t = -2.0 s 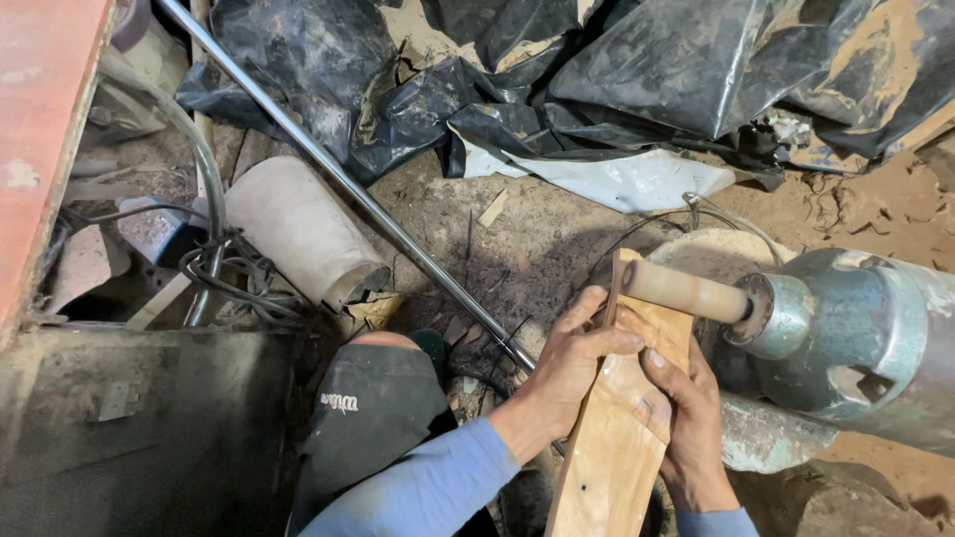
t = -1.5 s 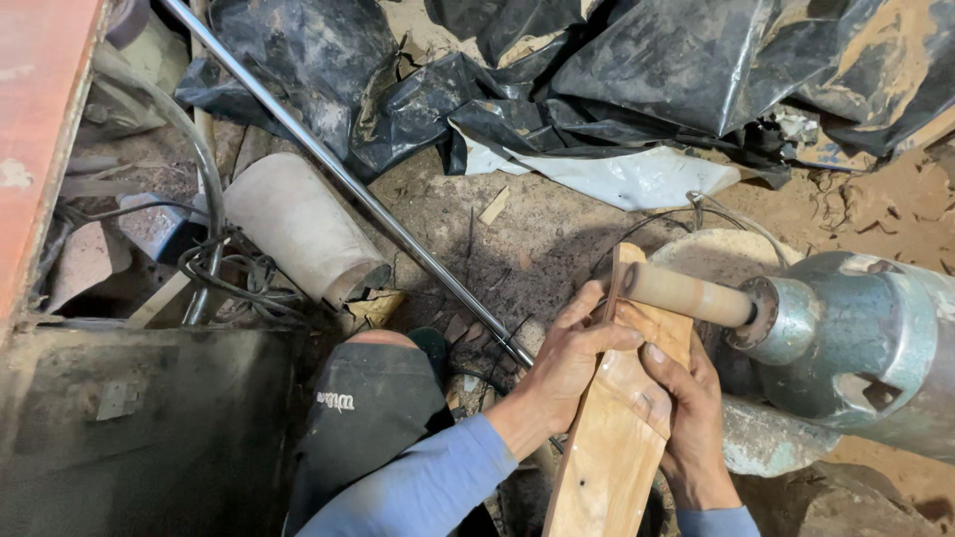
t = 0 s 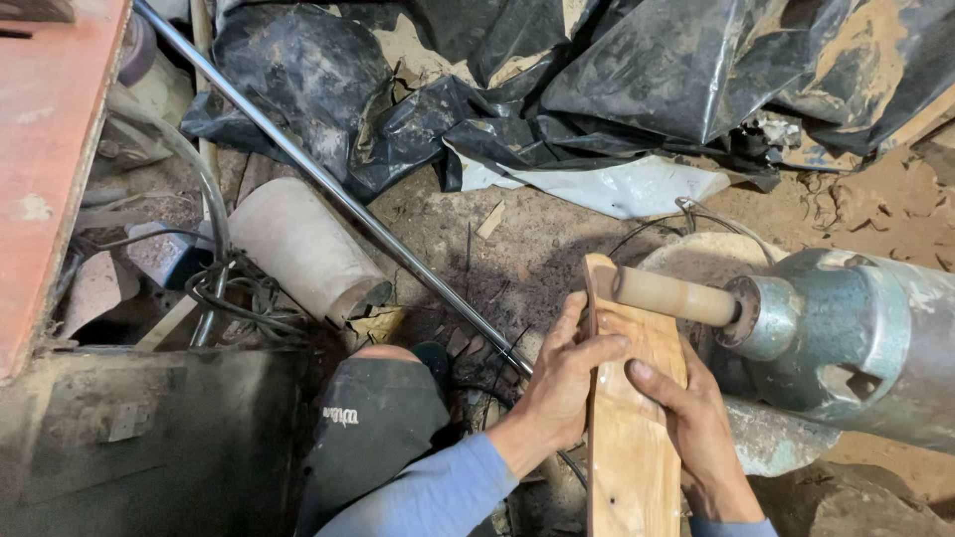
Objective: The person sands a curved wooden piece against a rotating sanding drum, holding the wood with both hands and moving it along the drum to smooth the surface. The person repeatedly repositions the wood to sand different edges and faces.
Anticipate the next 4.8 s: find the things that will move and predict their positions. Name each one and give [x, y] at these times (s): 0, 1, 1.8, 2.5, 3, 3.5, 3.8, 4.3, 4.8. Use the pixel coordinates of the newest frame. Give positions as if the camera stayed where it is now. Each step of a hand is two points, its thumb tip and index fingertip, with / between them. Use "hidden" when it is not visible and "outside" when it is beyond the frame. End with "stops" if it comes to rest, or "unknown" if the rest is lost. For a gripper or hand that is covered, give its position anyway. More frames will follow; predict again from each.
curved wooden piece: [633, 422] [620, 429] [624, 428] [615, 435] [619, 426] [624, 417] [615, 438] [615, 444] [622, 420]
left hand: [624, 339]/[614, 289] [610, 333]/[599, 309] [610, 343]/[603, 309] [598, 335]/[592, 313] [600, 328]/[594, 308] [601, 315]/[593, 296] [598, 339]/[594, 314] [605, 338]/[598, 328] [610, 314]/[606, 291]
right hand: [638, 365]/[638, 320] [617, 377]/[629, 335] [620, 384]/[631, 338] [609, 392]/[631, 344] [613, 383]/[626, 334] [614, 368]/[626, 319] [611, 399]/[626, 350] [609, 404]/[625, 369] [616, 378]/[628, 332]

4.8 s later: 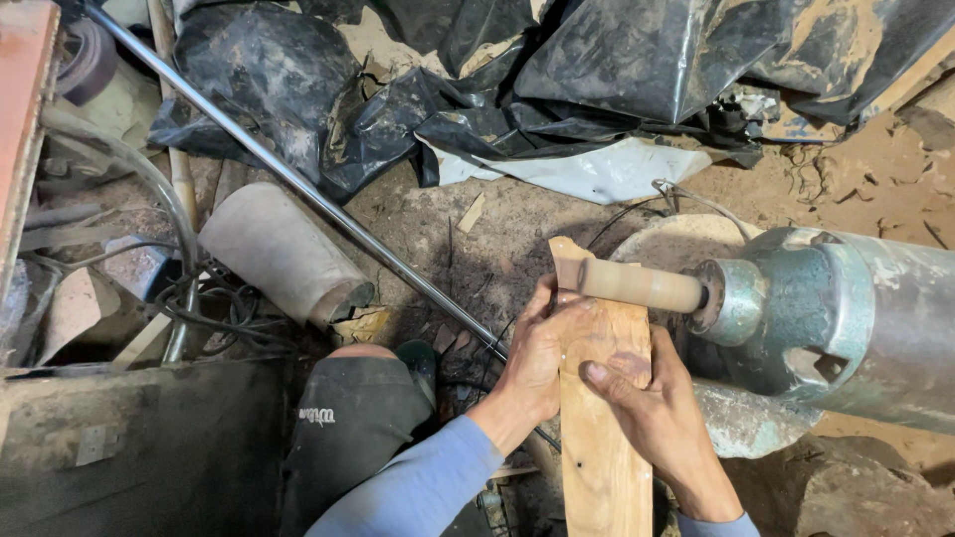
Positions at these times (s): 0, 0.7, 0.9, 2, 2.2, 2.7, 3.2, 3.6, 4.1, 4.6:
curved wooden piece: [603, 410] [605, 413] [605, 423] [588, 458] [594, 441] [605, 402] [607, 403] [621, 419] [637, 400] [632, 399]
left hand: [587, 304]/[582, 281] [593, 314]/[583, 278] [594, 326]/[582, 289] [529, 347]/[557, 356] [549, 325]/[573, 325] [557, 282]/[579, 273] [561, 288]/[585, 283] [562, 305]/[588, 302] [573, 295]/[594, 279] [572, 294]/[593, 284]
right hand: [595, 369]/[608, 321] [596, 370]/[609, 321] [600, 387]/[613, 340] [587, 455]/[591, 382] [600, 416]/[595, 381] [606, 362]/[601, 332] [610, 372]/[606, 338] [620, 391]/[614, 355] [630, 360]/[616, 349] [628, 359]/[611, 337]

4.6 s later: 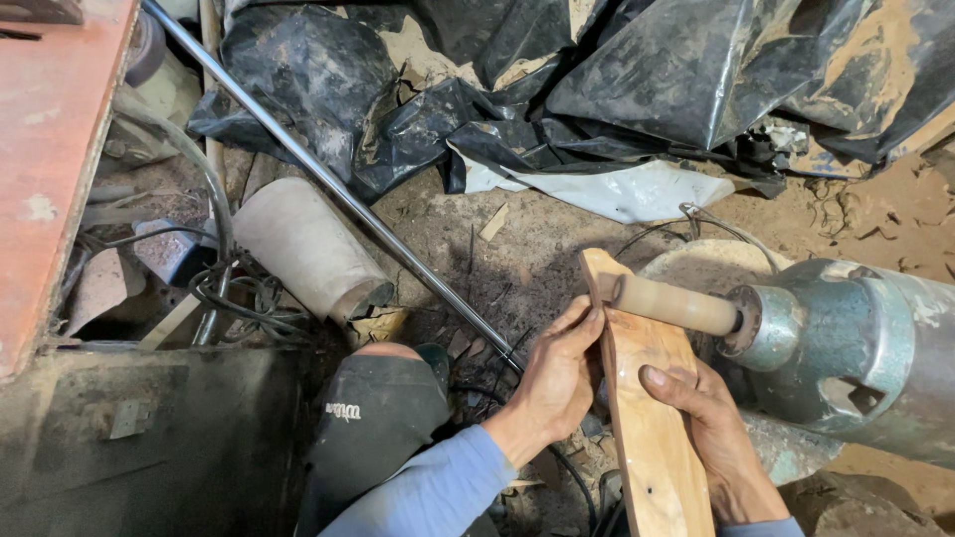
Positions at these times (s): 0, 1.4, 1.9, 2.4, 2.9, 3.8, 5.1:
curved wooden piece: [652, 416] [642, 415] [611, 409] [581, 415] [601, 410] [652, 418] [598, 451]
left hand: [599, 307]/[620, 299] [586, 308]/[604, 294] [555, 306]/[573, 289] [553, 316]/[546, 298] [576, 316]/[572, 288] [651, 340]/[642, 291] [512, 359]/[536, 329]
right hand: [649, 376]/[630, 353] [635, 373]/[617, 348] [604, 364]/[595, 338] [565, 364]/[560, 320] [588, 360]/[586, 315] [655, 377]/[649, 343] [611, 423]/[594, 392]

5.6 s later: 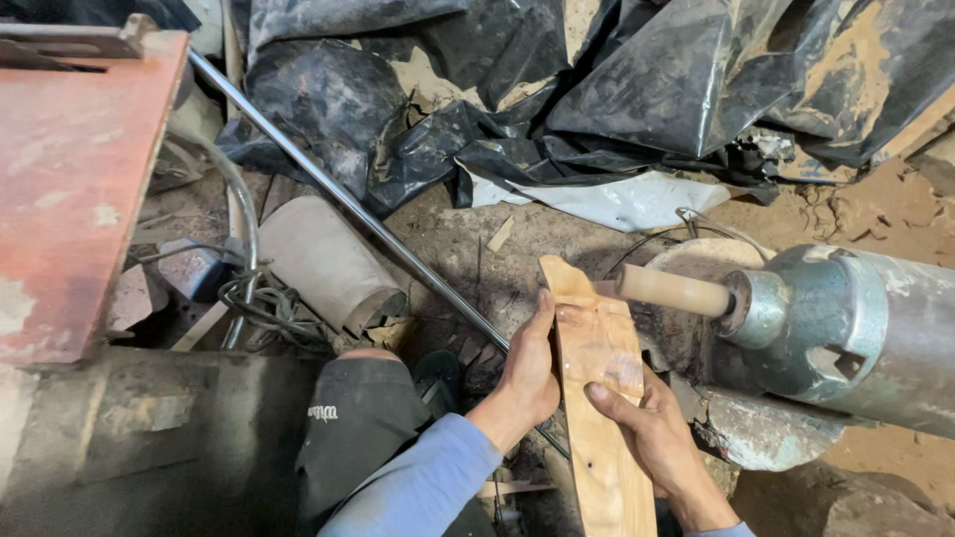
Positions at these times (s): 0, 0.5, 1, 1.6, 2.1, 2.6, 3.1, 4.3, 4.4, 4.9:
curved wooden piece: [604, 413] [629, 389] [630, 387] [632, 381] [631, 390] [642, 386] [643, 392] [649, 390] stops
left hand: [543, 294]/[588, 299] [575, 279]/[622, 286] [575, 280]/[623, 286] [579, 272]/[623, 277] [576, 280]/[627, 288] [587, 276]/[635, 279] [591, 282]/[636, 290] [598, 286]/[644, 285] [599, 292]/[644, 292] [603, 295]/[643, 291]
right hand: [596, 391]/[594, 361] [627, 364]/[620, 337] [628, 367]/[623, 334] [626, 355]/[622, 325] [626, 369]/[624, 337] [639, 361]/[634, 332] [641, 372]/[636, 345] [648, 374]/[641, 346] [651, 380]/[644, 351] [652, 382]/[643, 357]

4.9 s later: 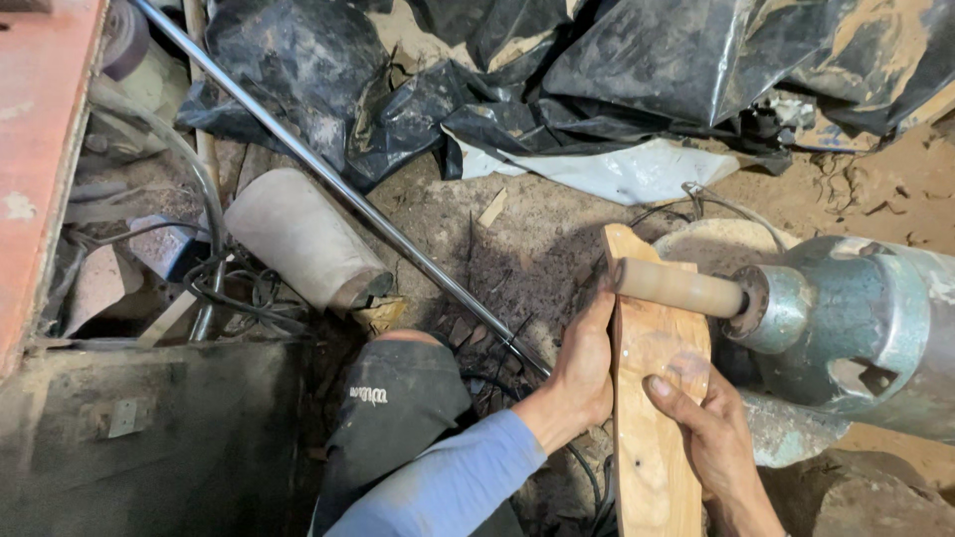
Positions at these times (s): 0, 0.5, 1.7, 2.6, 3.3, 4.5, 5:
curved wooden piece: [657, 398] [654, 377] [581, 422] [594, 417] [617, 456] [611, 461] [603, 413]
left hand: [607, 288]/[651, 283] [604, 260]/[651, 265] [512, 334]/[536, 327] [589, 390]/[578, 348] [547, 408]/[585, 369] [553, 384]/[560, 355] [537, 276]/[595, 286]
right hand: [657, 384]/[647, 355] [655, 355]/[643, 334] [574, 421]/[578, 368] [579, 435]/[614, 407] [649, 434]/[629, 370] [632, 406]/[590, 379] [596, 428]/[587, 389]

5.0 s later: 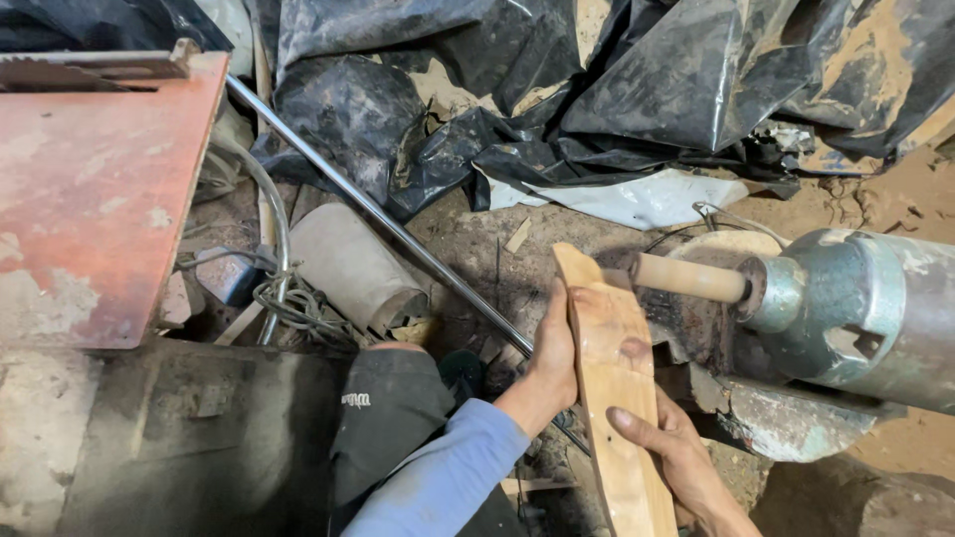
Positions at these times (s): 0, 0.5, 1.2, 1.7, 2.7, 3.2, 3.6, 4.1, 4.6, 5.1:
curved wooden piece: [621, 403] [648, 384] [643, 391] [672, 365] [627, 402] [604, 412] [605, 407] [609, 409] [619, 419] [626, 414]
left hand: [555, 283]/[607, 291] [585, 277]/[633, 280] [620, 322]/[614, 311] [617, 284]/[641, 271] [575, 299]/[596, 298] [574, 328]/[580, 315] [569, 317]/[597, 330] [569, 325]/[604, 363] [581, 342]/[620, 362] [621, 340]/[643, 344]
right hand: [615, 413]/[605, 384] [647, 385]/[633, 357] [636, 393]/[632, 352] [668, 339]/[649, 322] [626, 420]/[624, 384] [597, 453]/[610, 423] [600, 442]/[624, 379] [605, 460]/[637, 397] [612, 455]/[639, 394] [605, 431]/[617, 390]

